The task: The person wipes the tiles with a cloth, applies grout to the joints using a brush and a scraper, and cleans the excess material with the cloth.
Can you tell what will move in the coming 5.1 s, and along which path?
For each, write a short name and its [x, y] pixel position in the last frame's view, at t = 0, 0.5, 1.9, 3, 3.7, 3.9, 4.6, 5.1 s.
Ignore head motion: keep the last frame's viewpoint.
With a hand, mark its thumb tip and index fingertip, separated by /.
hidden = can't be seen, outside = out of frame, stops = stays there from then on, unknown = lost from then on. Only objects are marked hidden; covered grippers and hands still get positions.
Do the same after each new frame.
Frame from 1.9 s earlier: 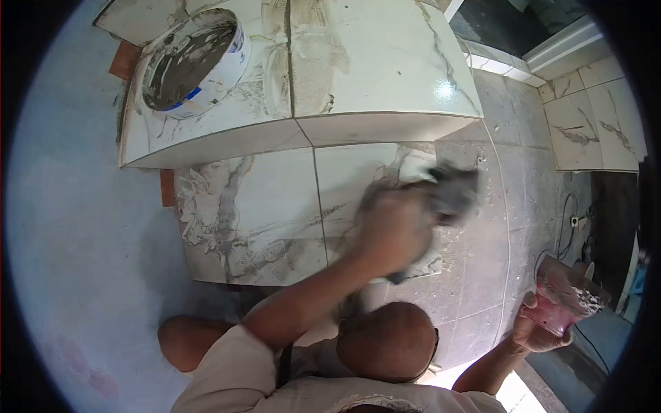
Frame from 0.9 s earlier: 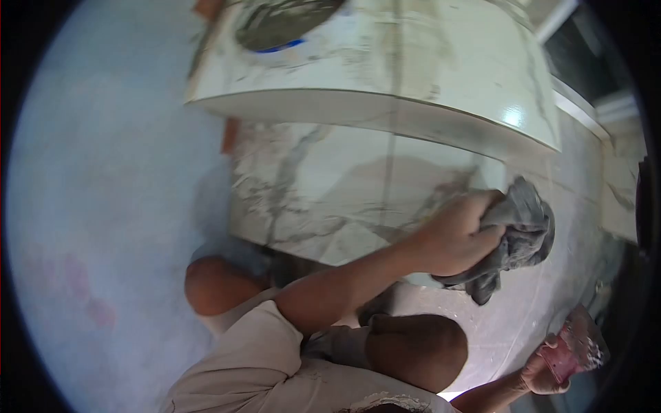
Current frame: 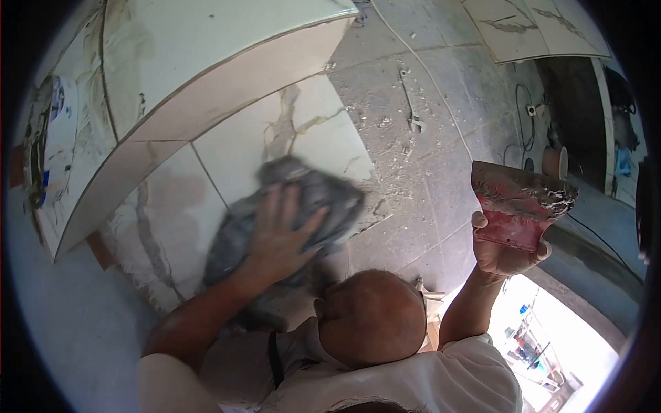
gray cloth: [294, 217] [410, 213] [235, 182] [306, 228] [230, 234] stops
red grout scraper: [516, 206] [570, 239] [517, 200] [509, 212] [276, 166] [240, 185] [261, 193] [65, 62]
left hand: [318, 247]/[323, 207] [381, 208]/[379, 167] [268, 159]/[247, 131] [298, 240]/[295, 208] [178, 270]/[165, 267] [202, 316]/[198, 315] [226, 313]/[225, 315] [214, 359]/[212, 357]
right hand: [544, 256]/[550, 191] [570, 294]/[592, 231] [542, 246]/[543, 185] [534, 268]/[533, 197] [336, 207]/[248, 141] [282, 222]/[203, 168] [304, 209]/[223, 164] unknown

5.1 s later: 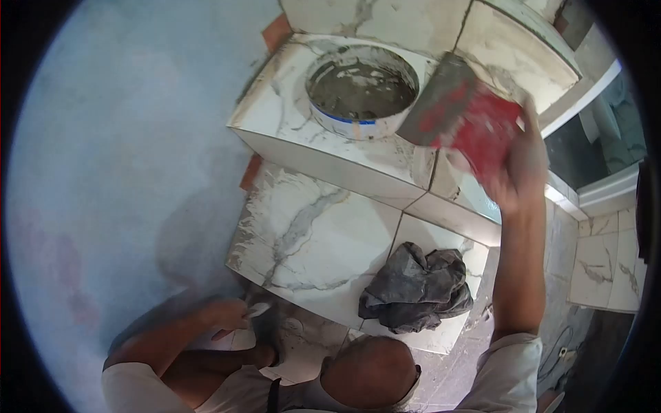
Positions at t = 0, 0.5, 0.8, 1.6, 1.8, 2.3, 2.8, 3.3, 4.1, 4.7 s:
red grout scraper: [465, 117] [401, 82] stops
red-handled paintbrush: [246, 315] [262, 255] [289, 250] [232, 266] [257, 183] [244, 205] [251, 190] [258, 186] [485, 258] [479, 260]
left hand: [239, 329]/[234, 325] [265, 284]/[270, 286] [289, 248]/[302, 247] [261, 373]/[261, 346] [317, 378]/[310, 344] [259, 397]/[260, 363] [262, 407]/[260, 373] [249, 400]/[262, 370] [289, 397]/[307, 364] [308, 399]/[329, 370]
right hand: [523, 94]/[473, 82] [413, 215]/[406, 206] [296, 297]/[278, 239] [231, 254]/[236, 261] [259, 174]/[259, 186] [249, 200]/[252, 206] [249, 196]/[246, 187] [269, 204]/[274, 196] [480, 259]/[483, 250] [478, 263]/[474, 251]

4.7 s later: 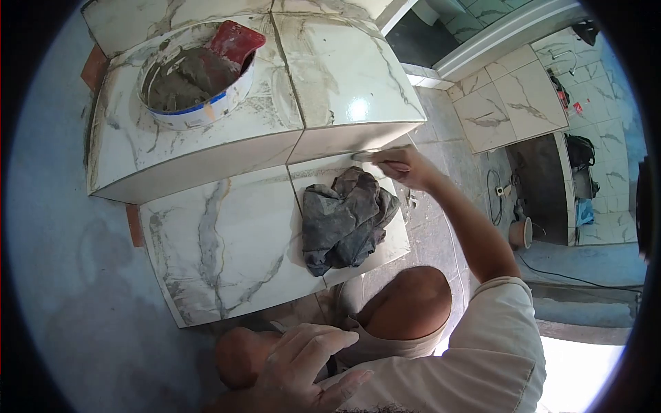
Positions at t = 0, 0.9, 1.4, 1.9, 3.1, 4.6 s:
red-handled paintbrush: [382, 161] [400, 161] [328, 189] [304, 186] [146, 217] [170, 300]
left hand: [363, 370]/[353, 334] [352, 390]/[340, 357] [358, 382]/[341, 348] [360, 383]/[344, 345] outside/[296, 385] outside/[341, 403]
right hand: [383, 165]/[373, 157] [397, 166]/[394, 161] [342, 197]/[333, 188] [324, 213]/[307, 201] [139, 215]/[140, 217] [162, 295]/[171, 296]

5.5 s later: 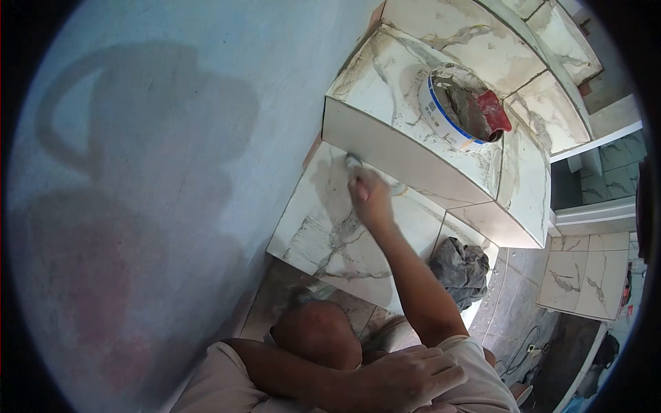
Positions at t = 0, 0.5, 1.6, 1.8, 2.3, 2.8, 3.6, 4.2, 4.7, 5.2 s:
gray cloth: [460, 272] [460, 272] [460, 272] [474, 283] [407, 275] [454, 266] [413, 242] [378, 278] [382, 235] [402, 226]
red-handled paintbrush: [357, 176] [367, 182] [508, 258] [499, 243] [482, 244] [521, 330] [528, 337] [475, 242] [439, 271] [432, 288]
left hand: [440, 411]/[455, 385] [443, 407]/[461, 381] [455, 347]/[463, 315] [465, 303]/[483, 277] [410, 272]/[426, 266] [462, 292]/[481, 275] [407, 254]/[437, 238] [387, 283]/[401, 278] [388, 225]/[402, 210] [404, 220]/[420, 205]
right hand: [352, 175]/[351, 171] [357, 187]/[359, 181] [506, 253]/[507, 258] [500, 236]/[498, 241] [482, 242]/[484, 245] [524, 327]/[522, 327] [536, 340]/[536, 339] [473, 242]/[474, 241] [437, 281]/[438, 278] [425, 301]/[432, 288]

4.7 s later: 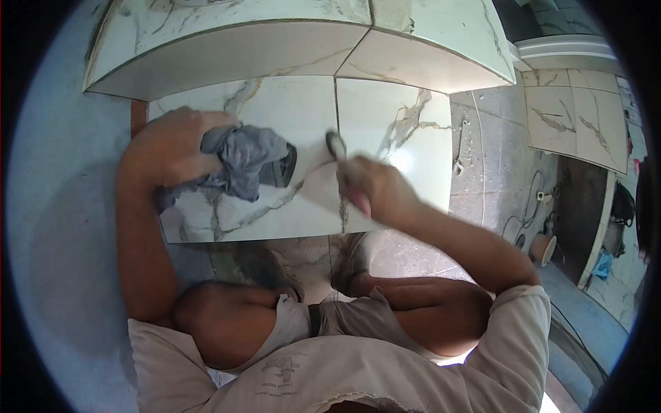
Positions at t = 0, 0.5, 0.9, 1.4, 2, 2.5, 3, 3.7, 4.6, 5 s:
gray cloth: [240, 163] [261, 132] [267, 136] [263, 139] [259, 141] [260, 138] [272, 134] [294, 133] [365, 142] [386, 275]
red-handled paintbrush: [344, 170] [345, 198] [368, 174] [368, 149] [351, 116] [366, 117] [471, 120] [496, 131] [516, 209] [526, 225]
left hand: [216, 159]/[233, 123] [250, 131]/[268, 95] [243, 148]/[262, 106] [241, 157]/[252, 113] [243, 160]/[248, 118] [249, 156]/[247, 116] [254, 157]/[249, 115] [277, 151]/[281, 110] [354, 170]/[391, 151] [381, 256]/[424, 263]
right hand: [349, 185]/[348, 182] [343, 220]/[344, 200] [360, 177]/[363, 163] [364, 153]/[370, 147] [349, 131]/[353, 124] [360, 104]/[363, 108] [485, 112]/[479, 107] [500, 123]/[500, 117] [534, 218]/[535, 206] [548, 245]/[549, 229]

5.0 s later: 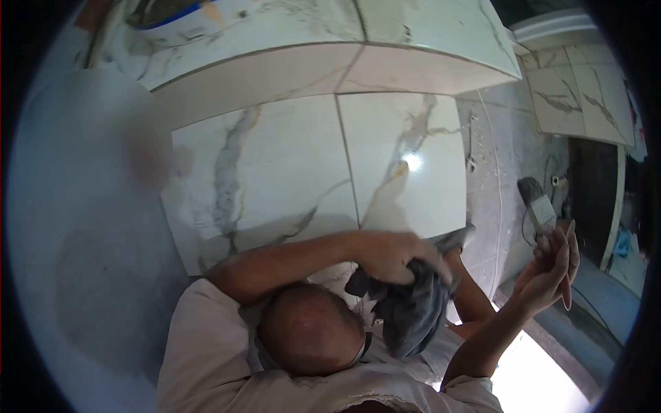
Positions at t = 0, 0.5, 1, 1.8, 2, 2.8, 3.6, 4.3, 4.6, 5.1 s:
gray cloth: [408, 299] [283, 145] [234, 302] [263, 349] [270, 350] [246, 346] [265, 154] [533, 212] [356, 208] [255, 243]
red-handled paintbrush: [545, 227] [494, 191] [252, 199] [196, 285] [167, 259] [150, 185] [541, 208] [579, 265] [561, 276] [393, 174]
left hand: [402, 276]/[446, 279] [280, 156]/[290, 120] [240, 326]/[219, 304] [260, 357]/[252, 352] [265, 356]/[259, 349] [248, 357]/[231, 337] [291, 172]/[295, 127] [523, 191]/[545, 176] [342, 211]/[383, 191] [236, 260]/[253, 228]
right hand: [568, 246]/[569, 229] [522, 204]/[518, 183] [248, 190]/[239, 170] [199, 289]/[193, 287] [175, 271]/[171, 268] [149, 194]/[143, 187] [539, 214]/[536, 203] [577, 280]/[581, 266] [566, 293]/[567, 277] [430, 168]/[412, 157]

